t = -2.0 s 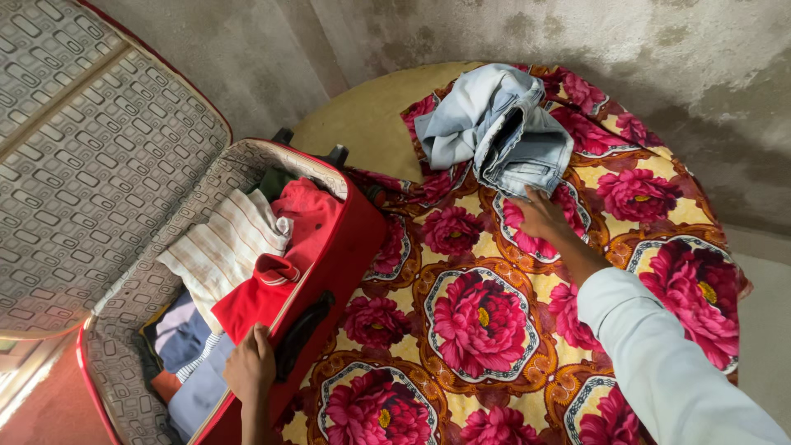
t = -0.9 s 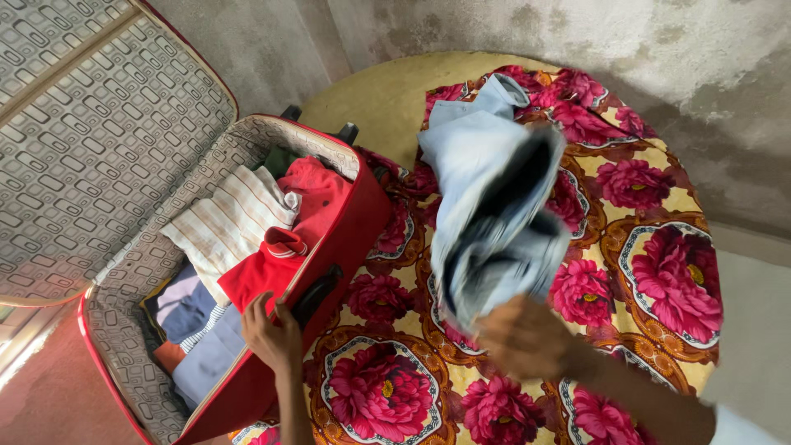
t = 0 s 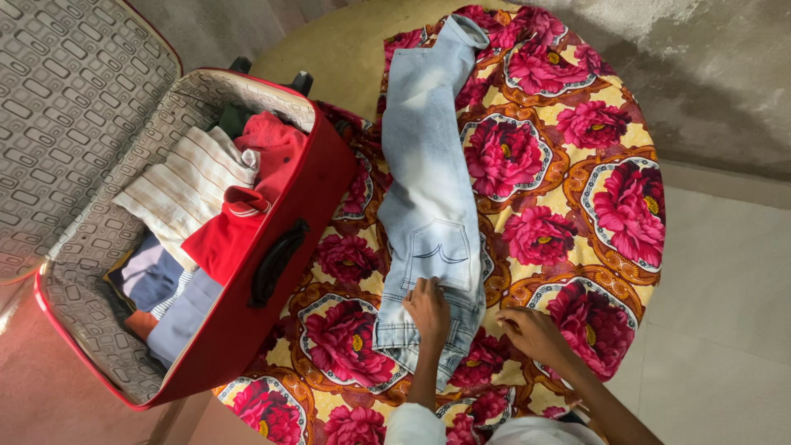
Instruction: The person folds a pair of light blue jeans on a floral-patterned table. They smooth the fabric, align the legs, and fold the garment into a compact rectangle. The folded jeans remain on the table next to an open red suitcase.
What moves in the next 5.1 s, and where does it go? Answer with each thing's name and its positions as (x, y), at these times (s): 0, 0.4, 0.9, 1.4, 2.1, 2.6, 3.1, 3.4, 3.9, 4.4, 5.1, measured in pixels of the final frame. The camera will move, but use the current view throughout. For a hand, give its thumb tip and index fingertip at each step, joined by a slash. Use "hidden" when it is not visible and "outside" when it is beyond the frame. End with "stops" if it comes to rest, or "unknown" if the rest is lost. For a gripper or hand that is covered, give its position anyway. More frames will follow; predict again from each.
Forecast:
light blue jeans: (430, 210) (398, 281) (408, 289) (395, 301) (392, 246) (390, 261) (417, 258) (415, 266) (435, 241) (428, 246) (449, 213)
floral tablecloth: (470, 235) (470, 235) (470, 235) (470, 235) (447, 176) (466, 210) (466, 210) (466, 210) (485, 211) (480, 216) (447, 241)
left hand: (436, 289)/(436, 280) (356, 323)/(356, 319) (296, 361)/(294, 356) (428, 290)/(422, 260) (390, 243)/(383, 213) (396, 271)/(370, 238) (447, 194)/(419, 161) (456, 263)/(436, 228) (478, 223)/(463, 196) (474, 237)/(461, 207) (483, 207)/(472, 177)
right hand: (501, 325)/(500, 319) (502, 272)/(502, 262) (449, 299)/(442, 281) (456, 247)/(450, 232) outside (460, 178)/(453, 156) (517, 294)/(519, 267) (527, 289)/(531, 264) (526, 280)/(529, 255) (578, 293)/(583, 264) (609, 251)/(609, 218)

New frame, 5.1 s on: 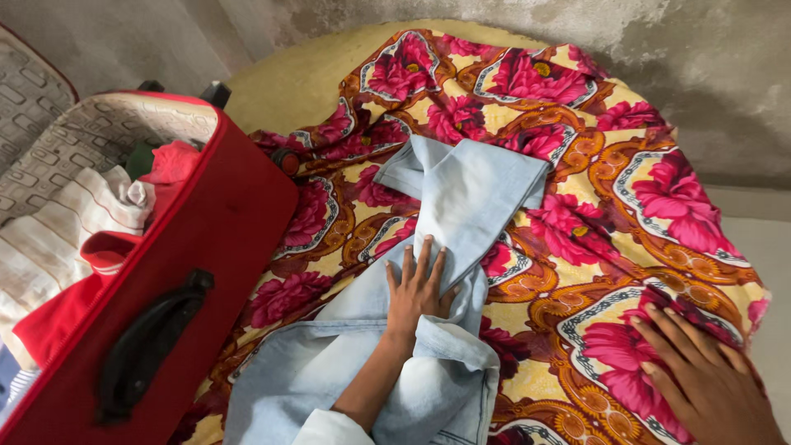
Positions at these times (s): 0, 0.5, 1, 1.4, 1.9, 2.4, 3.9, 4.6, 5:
light blue jeans: (402, 297) (402, 297) (402, 297) (346, 323) (349, 316) (354, 303) (363, 323) (375, 314) (374, 304)
left hand: (458, 291)/(442, 249) (460, 294)/(442, 256) (372, 406)/(328, 329) (320, 395)/(287, 361) (315, 404)/(294, 381) (317, 393)/(288, 377) (352, 424)/(330, 386) (409, 431)/(415, 413) (383, 394)/(369, 355)
right hand: (648, 371)/(643, 319) (654, 366)/(644, 320) (561, 332)/(570, 283) (390, 348)/(385, 295) (399, 343)/(400, 301) (407, 323)/(408, 281) (401, 349)/(395, 334) (413, 337)/(436, 348) (414, 342)/(434, 357)

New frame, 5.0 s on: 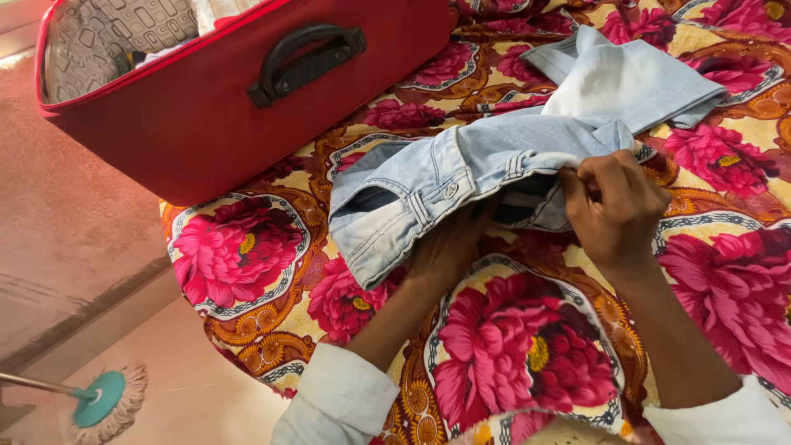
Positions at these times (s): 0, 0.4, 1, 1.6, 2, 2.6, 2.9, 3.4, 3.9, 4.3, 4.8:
light blue jeans: (519, 148) (526, 149) (514, 156) (506, 143) (495, 130) (496, 144) (523, 128) (519, 100) (535, 100) (510, 123) (511, 111)
left hand: (489, 240)/(498, 189) (493, 236)/(486, 190) (541, 308)/(517, 247) (605, 400)/(602, 365) (490, 178)/(498, 144) (505, 209)/(517, 129) (510, 208)/(510, 128) (471, 111)/(495, 73) (491, 207)/(502, 71) (418, 175)/(387, 111) (377, 99)/(405, 59)
right hand: (566, 168)/(586, 183) (618, 149)/(643, 164) (564, 148)/(582, 150) (558, 110)/(562, 105) (551, 82)/(559, 75) (574, 123)/(552, 97) (662, 28)/(645, 6) (503, 161)/(510, 27) (567, 70)/outside (555, 110)/(630, 2) (555, 77)/outside

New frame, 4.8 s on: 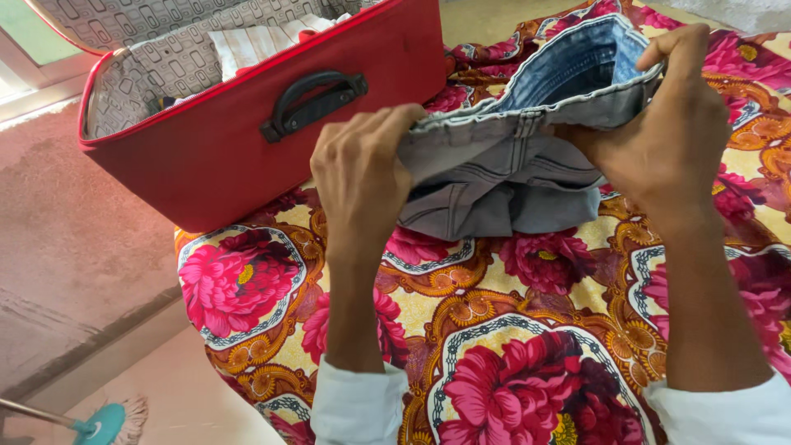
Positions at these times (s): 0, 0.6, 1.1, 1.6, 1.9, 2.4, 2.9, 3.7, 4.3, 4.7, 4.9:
light blue jeans: (513, 155) (525, 216) (507, 225) (502, 216) (487, 217) (484, 220) (474, 223) (488, 221) (487, 210) (494, 215) (497, 216)
left hand: (393, 143)/(419, 111) (352, 117)/(360, 105) (339, 144)/(340, 130) (343, 210)/(322, 183) (324, 198)/(298, 175) (356, 175)/(334, 155) (381, 181)/(369, 163) (532, 200)/(526, 182) (534, 228)/(528, 227) (527, 219)/(527, 207) (531, 227)/(526, 220)
right hand: (551, 126)/(650, 61) (573, 156)/(601, 108) (407, 314)/(401, 251) (390, 323)/(384, 267) (388, 330)/(379, 282) (387, 325)/(384, 288) (469, 175)/(476, 168) (562, 161)/(566, 149) (565, 196)/(563, 180) (748, 110)/(747, 92) (675, 133)/(695, 111)

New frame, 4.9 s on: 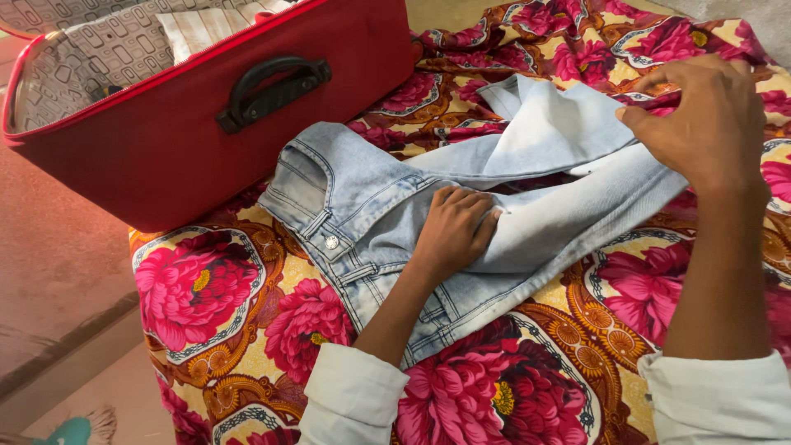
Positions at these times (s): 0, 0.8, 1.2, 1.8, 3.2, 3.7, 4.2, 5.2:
light blue jeans: (463, 204) (474, 193) (470, 193) (470, 199) (469, 210) (443, 208) (469, 196) (478, 196)
left hand: (496, 214)/(492, 207) (500, 211)/(494, 204) (496, 209)/(490, 207) (502, 213)/(492, 211) (510, 218)/(498, 221) (495, 232)/(501, 241) (503, 213)/(491, 213) (499, 211)/(490, 212)
right hand: (630, 118)/(647, 96) (703, 123)/(708, 108) (580, 155)/(572, 111) (615, 135)/(585, 96) (569, 146)/(539, 126) (451, 250)/(440, 241) (617, 62)/(629, 44) (702, 125)/(697, 81)

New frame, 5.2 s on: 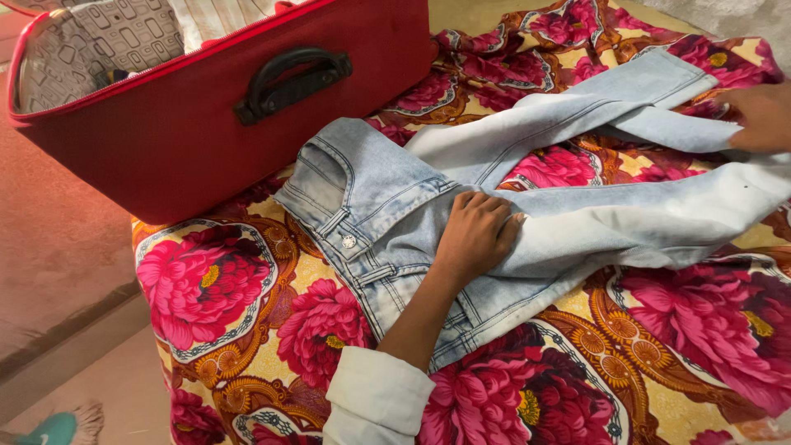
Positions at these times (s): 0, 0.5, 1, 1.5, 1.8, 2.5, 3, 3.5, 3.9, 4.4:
light blue jeans: (488, 204) (493, 204) (505, 212) (506, 205) (505, 209) (517, 215) (522, 225) (533, 245) (514, 243) (499, 245)
left hand: (520, 219)/(509, 219) (519, 218)/(509, 216) (519, 223)/(509, 217) (518, 217)/(511, 204) (517, 213)/(514, 201) (508, 211)/(502, 213) (567, 295)/(552, 280) (479, 386)/(492, 350) (487, 417)/(494, 376) (424, 372)/(413, 337)
right hand: (704, 148)/(700, 105) (650, 200)/(630, 170) outside (688, 242)/(671, 205) (693, 191)/(678, 165) (688, 310)/(676, 272) (668, 322)/(664, 293) (684, 345)/(674, 312) (683, 327)/(666, 289) (684, 325)/(674, 291)

